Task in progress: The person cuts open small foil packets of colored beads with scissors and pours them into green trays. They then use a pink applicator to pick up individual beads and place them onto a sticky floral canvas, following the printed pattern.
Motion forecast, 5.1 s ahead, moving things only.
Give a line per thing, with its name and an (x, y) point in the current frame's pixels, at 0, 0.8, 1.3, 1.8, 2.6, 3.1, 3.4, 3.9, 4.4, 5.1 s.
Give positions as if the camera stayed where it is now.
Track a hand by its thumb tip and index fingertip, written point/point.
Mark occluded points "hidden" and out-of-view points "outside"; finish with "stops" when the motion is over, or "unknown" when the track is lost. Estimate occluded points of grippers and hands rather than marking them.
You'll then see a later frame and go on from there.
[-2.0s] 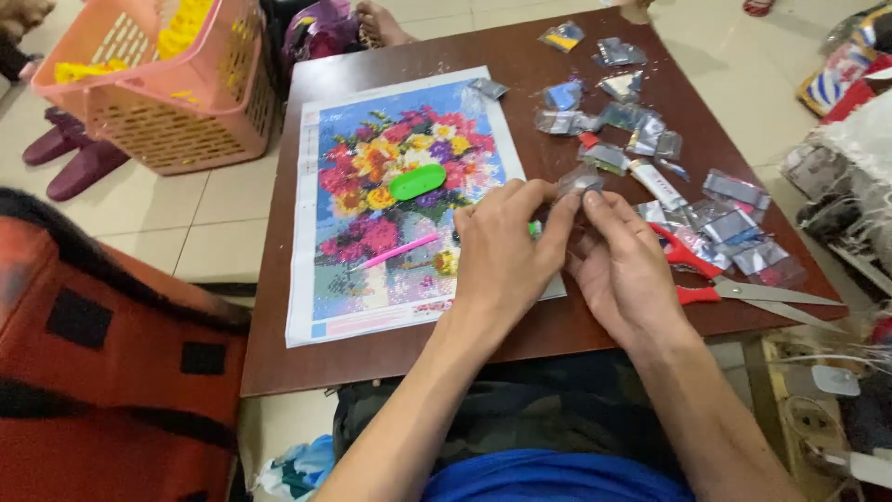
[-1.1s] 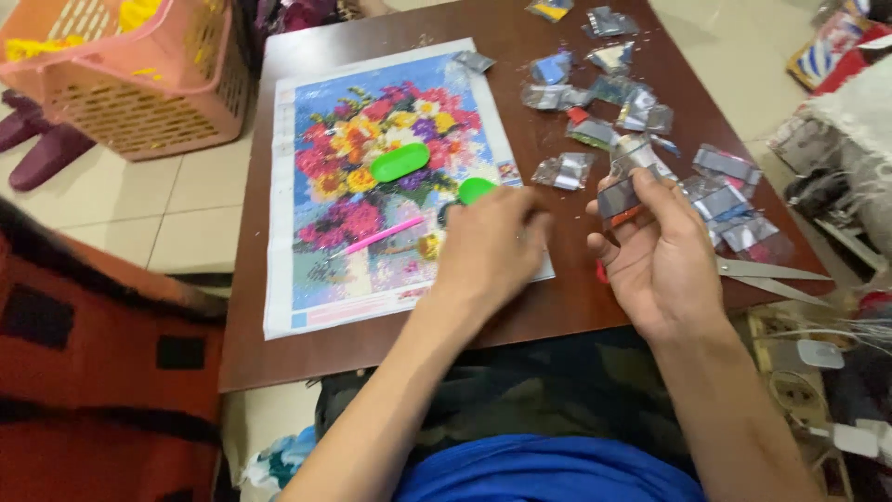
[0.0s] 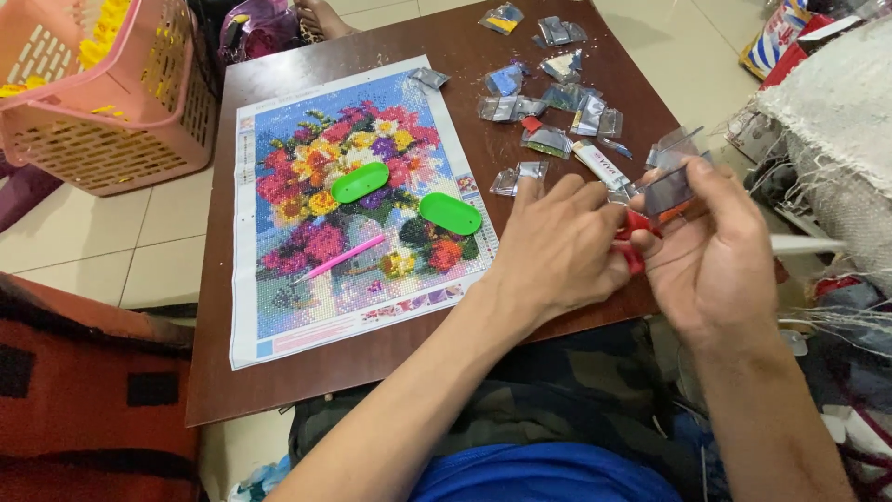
red-handled scissors: (655, 234) (586, 193) (599, 218) (596, 216) (604, 216) (580, 194) (600, 226) (575, 262) (596, 232) (596, 232)
foil packet of orange beads: (672, 188) (681, 165) (690, 162) (689, 163) (679, 179) (673, 176) (658, 175) (577, 178) (480, 198) (435, 182)
left hand: (613, 249)/(604, 226) (596, 248)/(539, 274) (590, 274)/(531, 285) (578, 273)/(528, 286) (580, 274)/(541, 292) (569, 245)/(517, 243) (584, 263)/(536, 252) (569, 261)/(537, 245) (462, 222)/(468, 202) (423, 209)/(423, 195)
right hand: (703, 167)/(684, 161) (684, 170)/(686, 160) (688, 168)/(695, 155) (685, 169)/(693, 154) (674, 180)/(682, 168) (679, 179)/(682, 171) (672, 174)/(665, 166) (594, 172)/(594, 171) (476, 201)/(488, 190) (465, 198)/(457, 180)

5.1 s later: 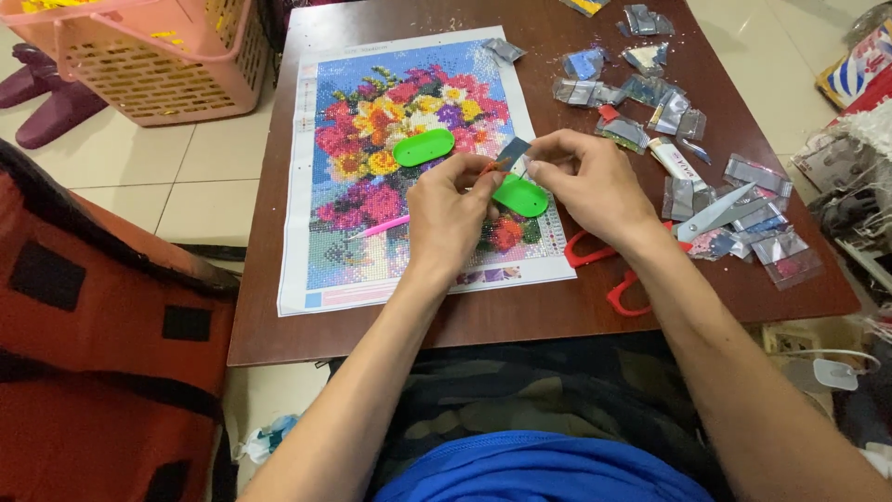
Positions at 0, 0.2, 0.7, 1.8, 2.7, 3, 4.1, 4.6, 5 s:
foil packet of orange beads: (511, 156) (511, 153) (514, 152) (514, 148) (513, 147) (509, 148) (516, 149) (545, 173) (689, 175)
left hand: (496, 182)/(497, 168) (498, 184)/(497, 171) (495, 173)/(496, 165) (495, 171)/(499, 162) (497, 166)/(500, 155) (493, 161)/(496, 152) (492, 146)/(485, 147) (473, 182)/(472, 185) (626, 258)/(604, 241)
right hand: (539, 177)/(531, 157) (533, 175)/(524, 157) (536, 174)/(529, 159) (527, 169)/(522, 147) (521, 166)/(519, 149) (517, 165)/(512, 148) (525, 169)/(514, 123) (549, 163)/(556, 145) (709, 164)/(714, 141)

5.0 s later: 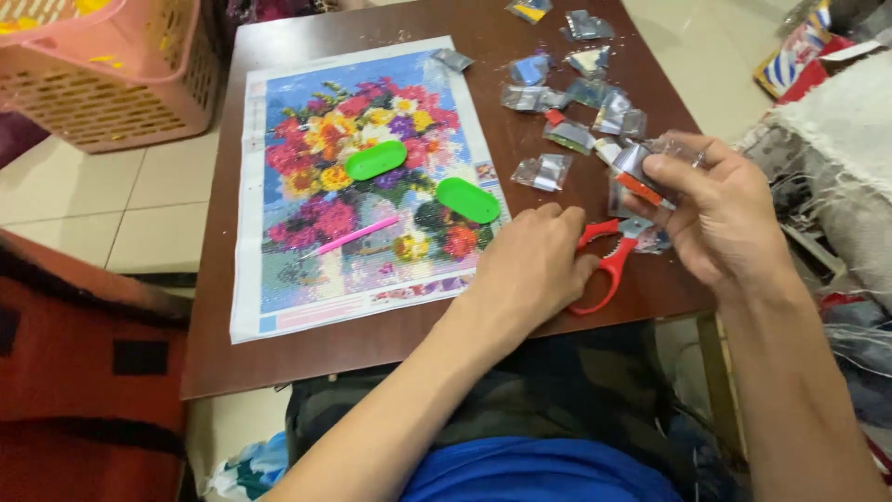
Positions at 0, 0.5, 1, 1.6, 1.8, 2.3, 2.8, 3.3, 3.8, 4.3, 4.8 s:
red-handled scissors: (627, 231) (652, 233) (631, 231) (646, 195) (650, 220) (645, 229) (644, 227) (646, 226) (652, 225) (654, 205) (639, 233)
foil packet of orange beads: (643, 174) (696, 189) (718, 180) (713, 183) (708, 188) (711, 183) (711, 183) (705, 184) (702, 185) (694, 189) (707, 174)
left hand: (588, 258)/(567, 242) (595, 260)/(583, 240) (577, 275)/(559, 258) (640, 263)/(583, 240) (639, 281)/(579, 263) (626, 289)/(575, 272) (621, 287)/(581, 270) (626, 288)/(581, 283) (644, 289)/(591, 287) (648, 263)/(601, 276) (594, 263)/(584, 239)
right hand: (660, 163)/(664, 140) (721, 163)/(705, 159) (744, 164)/(729, 152) (729, 169)/(718, 158) (725, 172)/(717, 165) (728, 168)/(718, 159) (727, 165)/(724, 159) (716, 171)/(714, 164) (713, 175)/(714, 172) (712, 179)/(714, 171) (735, 156)/(731, 150)

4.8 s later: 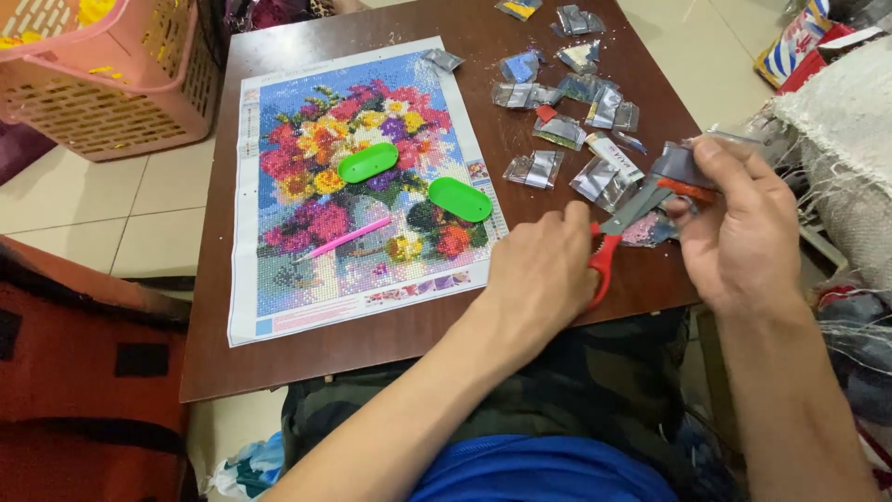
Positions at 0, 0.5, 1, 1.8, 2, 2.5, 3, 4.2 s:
foil packet of orange beads: (686, 169) (541, 185) (488, 187) (486, 204) (485, 204) (483, 209) (485, 201) (565, 163)
left hand: (578, 261)/(568, 237) (498, 209)/(495, 181) (463, 198)/(465, 190) (453, 211)/(461, 203) (450, 213)/(461, 206) (450, 216)/(461, 210) (448, 206)/(456, 190) (401, 203)/(406, 194)
right hand: (712, 149)/(709, 144) (533, 168)/(547, 154) (490, 164)/(490, 179) (500, 192)/(499, 187) (498, 192)/(497, 187) (490, 191)/(492, 185) (499, 195)/(500, 173) (597, 184)/(612, 182)

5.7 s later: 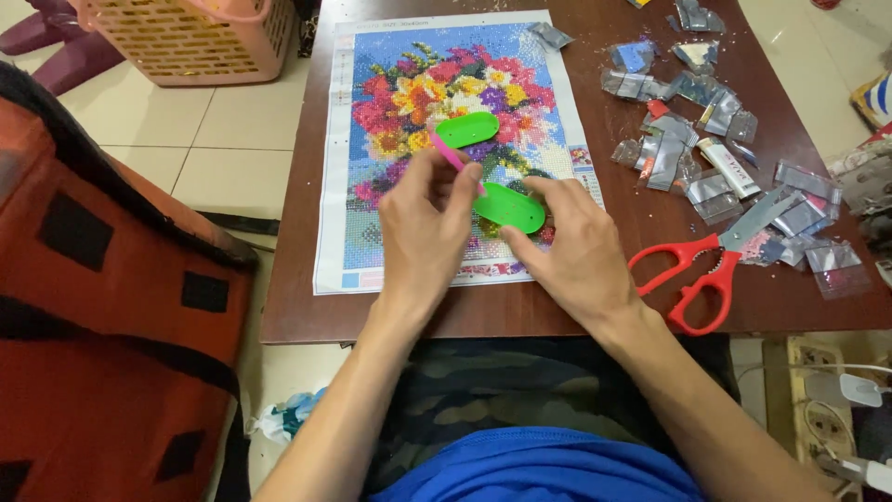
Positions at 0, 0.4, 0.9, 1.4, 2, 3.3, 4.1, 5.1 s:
pink applicator pen: (452, 156) (479, 177) (483, 178) (483, 180) (484, 178) (460, 174) (487, 179) (487, 178)
green oval tray: (509, 208) (516, 210) (518, 211) (517, 211) (518, 211) (531, 190) stops
left hand: (477, 166)/(471, 162) (502, 183)/(492, 189) (505, 182)/(496, 189) (507, 182)/(498, 190) (504, 183)/(493, 195) (480, 174)/(475, 186) (501, 185)/(490, 200) (500, 184)/(492, 199)
right hand: (502, 229)/(524, 180) (510, 232)/(524, 181) (510, 233)/(525, 181) (508, 233)/(527, 181) (509, 232)/(528, 181) (525, 214)/(561, 169) stops

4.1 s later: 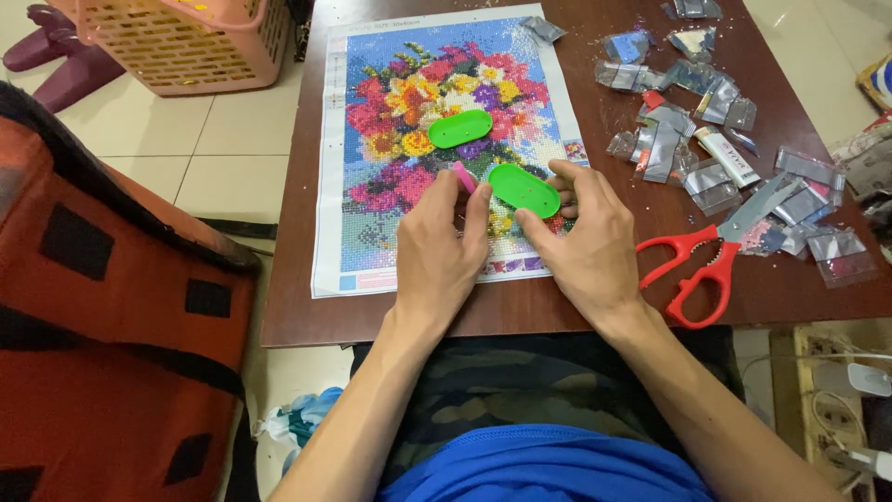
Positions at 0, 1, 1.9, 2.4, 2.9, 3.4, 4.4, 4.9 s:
pink applicator pen: (466, 179) (464, 178) (464, 178) (465, 178) (465, 173) (378, 167) (324, 180) (314, 182)
left hand: (489, 184)/(480, 199) (488, 183)/(481, 198) (487, 182)/(481, 199) (488, 183)/(480, 199) (486, 180)/(482, 194) (385, 153)/(392, 164) (320, 169)/(328, 178) (310, 171)/(321, 180)
right hand: (517, 215)/(554, 166) (519, 215)/(555, 167) (518, 216)/(554, 167) (518, 216)/(554, 167) (519, 215)/(555, 166) (530, 205)/(566, 157) (512, 209)/(544, 149) (523, 201)/(556, 139)

